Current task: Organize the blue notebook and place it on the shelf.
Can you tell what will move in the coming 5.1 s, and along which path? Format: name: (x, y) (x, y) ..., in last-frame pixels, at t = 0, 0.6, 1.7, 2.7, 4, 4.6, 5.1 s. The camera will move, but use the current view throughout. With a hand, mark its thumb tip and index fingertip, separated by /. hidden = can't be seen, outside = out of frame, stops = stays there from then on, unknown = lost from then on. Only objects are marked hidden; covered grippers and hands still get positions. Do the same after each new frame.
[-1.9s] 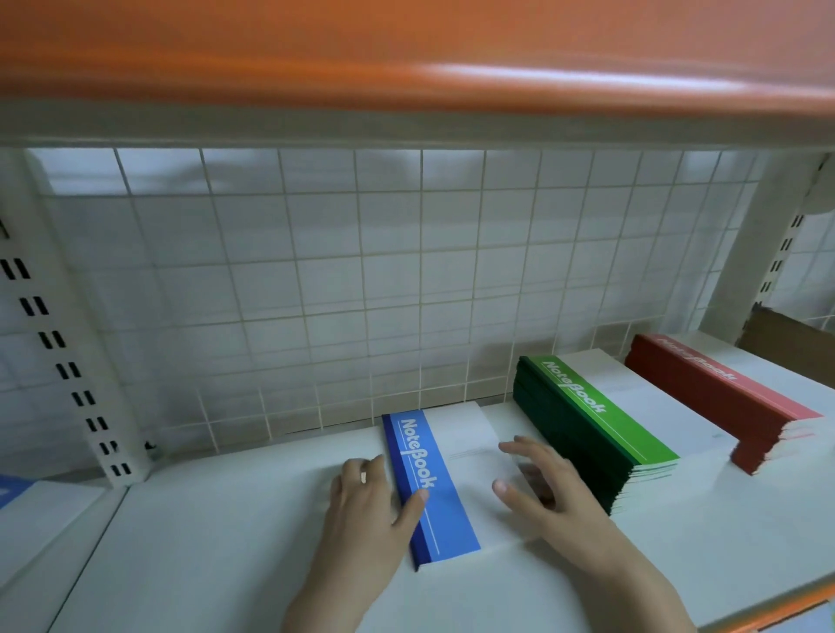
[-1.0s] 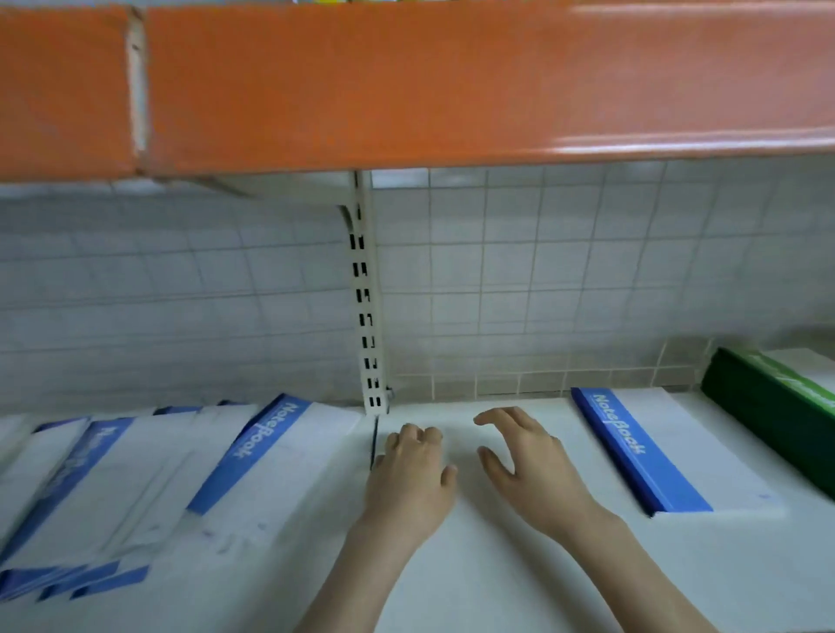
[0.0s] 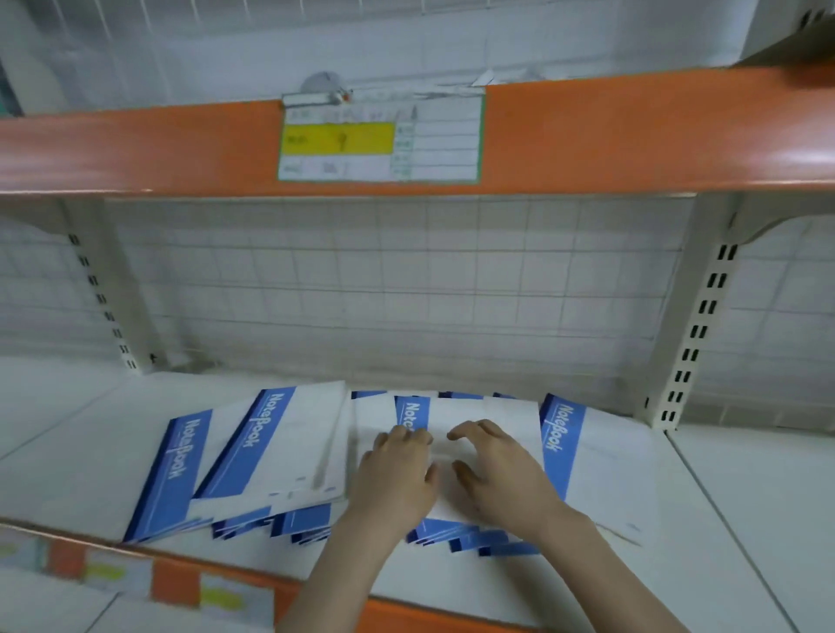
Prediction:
bunch of blue and white notebooks: (594, 467) (594, 467) (605, 463) (603, 477) (599, 495) (634, 492) (584, 493)
left hand: (438, 450)/(433, 425) (502, 473)/(491, 443) (527, 472)/(512, 441) (544, 470)/(524, 447) (523, 467)/(512, 468) (556, 458)/(552, 436) (533, 454)/(552, 454)
right hand: (455, 456)/(444, 427) (525, 465)/(519, 436) (566, 473)/(562, 436) (571, 453)/(593, 411) (571, 456)/(582, 461) (606, 430)/(623, 441) (552, 440)/(563, 450)

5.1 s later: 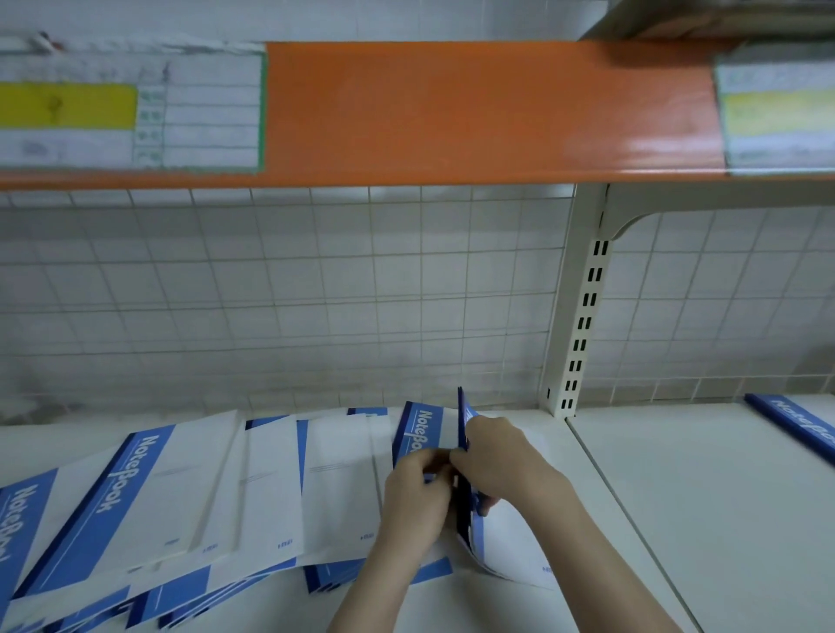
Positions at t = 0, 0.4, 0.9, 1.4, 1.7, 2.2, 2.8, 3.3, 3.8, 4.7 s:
bunch of blue and white notebooks: (496, 496) (484, 497) (491, 495) (452, 481) (446, 450) (402, 417) (401, 410) (495, 441) (666, 452) outside
left hand: (444, 465)/(463, 461) (434, 478)/(450, 453) (438, 471)/(400, 443) (420, 433)/(424, 451) (407, 445)/(409, 423) (388, 392)/(372, 374) (369, 444)/(357, 427) (427, 429)/(439, 439) (575, 442)/(592, 456) (824, 436)/outside
right hand: (461, 448)/(471, 458) (466, 467)/(465, 461) (465, 469)/(469, 450) (433, 432)/(447, 457) (469, 412)/(488, 400) (465, 380)/(467, 363) (454, 420)/(440, 438) (544, 418)/(550, 444) (694, 438)/(716, 455) outside

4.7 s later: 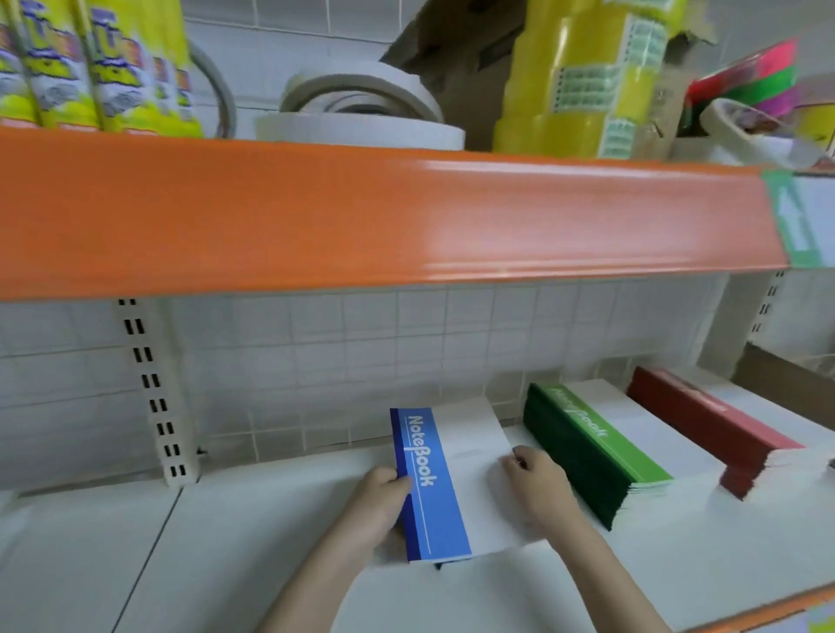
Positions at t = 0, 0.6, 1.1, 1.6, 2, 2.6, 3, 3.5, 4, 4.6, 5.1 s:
left hand: (408, 483)/(417, 495) (435, 484)/(440, 489) (431, 487)/(428, 496) (430, 487)/(424, 496) (418, 482)/(419, 505) (408, 477)/(407, 504) (360, 482)/(352, 493) (160, 510)/(162, 514) outside outside outside
right hand: (509, 458)/(517, 476) (524, 462)/(525, 472) (525, 473)/(524, 473) (525, 476)/(533, 492) (525, 472)/(520, 481) (533, 462)/(521, 475) (480, 457)/(484, 445) (228, 499)/(251, 457) outside outside outside

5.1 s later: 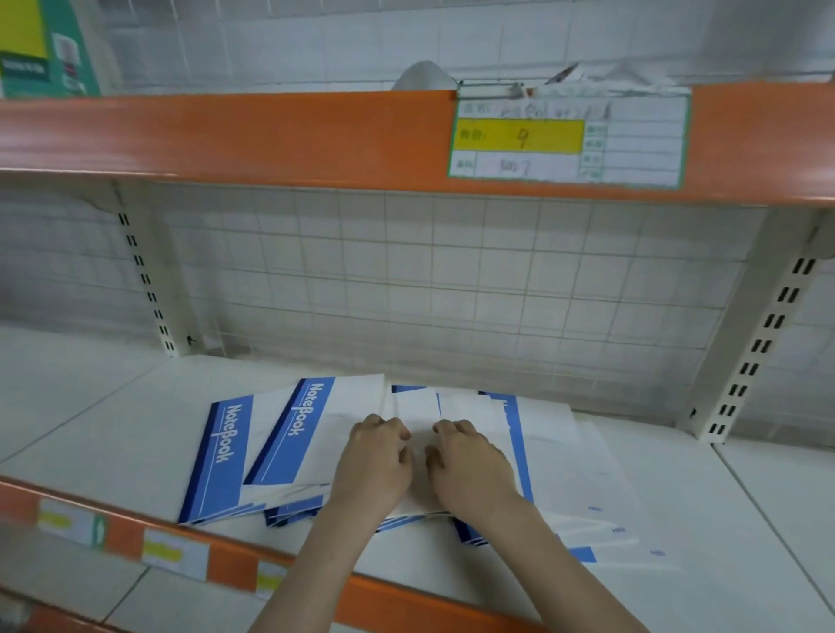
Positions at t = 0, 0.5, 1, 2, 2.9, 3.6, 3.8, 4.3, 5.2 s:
bunch of blue and white notebooks: (317, 431) (319, 431) (357, 432) (470, 439) (569, 437) (545, 428) (546, 432) (542, 438) (542, 442)
left hand: (406, 433)/(408, 418) (412, 446)/(410, 432) (460, 452)/(456, 435) (472, 448)/(415, 427) (415, 434)/(415, 390) (515, 419)/(517, 408) (482, 418)/(449, 412) (478, 421)/(464, 407) (473, 438)/(482, 431)
right hand: (432, 440)/(434, 428) (426, 442)/(439, 427) (469, 438)/(471, 408) (537, 443)/(547, 424) (607, 448)/(609, 429) (573, 423)/(575, 423) (586, 430)/(581, 429) (586, 429)/(577, 430) (584, 432)/(573, 434)

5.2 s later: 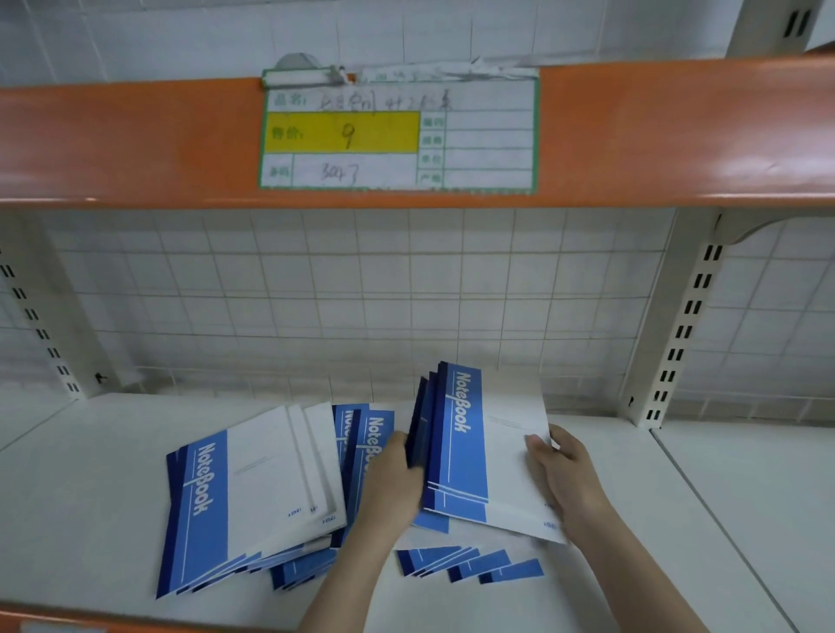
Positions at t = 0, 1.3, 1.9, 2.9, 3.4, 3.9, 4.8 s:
bunch of blue and white notebooks: (489, 450) (441, 410) (464, 462) (714, 483) outside outside outside
left hand: (416, 456)/(425, 447) (415, 431)/(406, 406) (408, 443)/(404, 436) (712, 469)/(740, 488) outside outside outside
right hand: (528, 436)/(517, 439) (494, 420)/(475, 426) (522, 451)/(508, 459) outside/(834, 500) outside outside outside

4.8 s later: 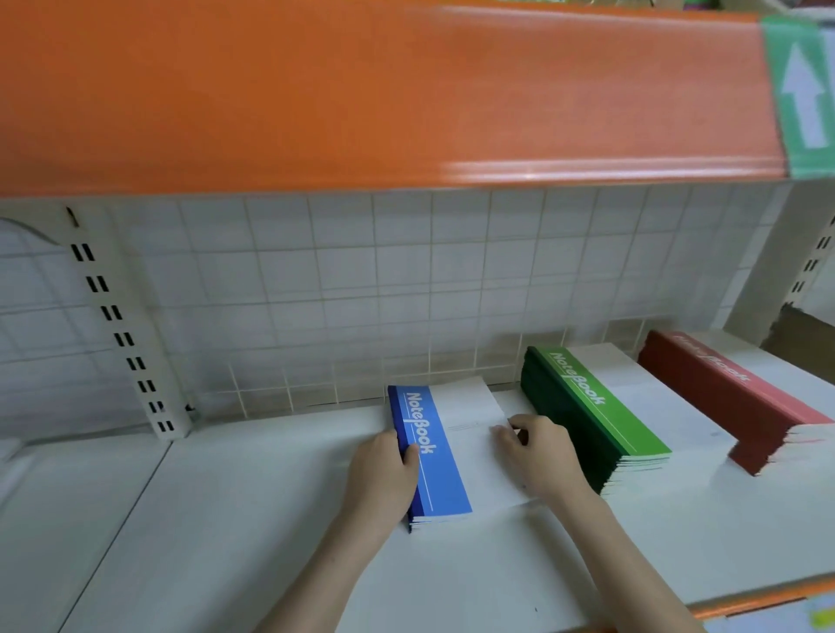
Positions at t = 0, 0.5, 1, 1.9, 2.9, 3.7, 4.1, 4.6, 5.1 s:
bunch of blue and white notebooks: (459, 448) (460, 450) (463, 451) (469, 422) (469, 422) hidden hidden hidden hidden
left hand: (409, 435)/(397, 458) (401, 438)/(398, 472) (398, 434)/(404, 464) (297, 446)/(304, 440) outside outside outside outside outside
right hand: (498, 423)/(519, 451) (508, 424)/(502, 425) (508, 439)/(518, 457) (400, 422)/(399, 404) outside outside outside outside outside

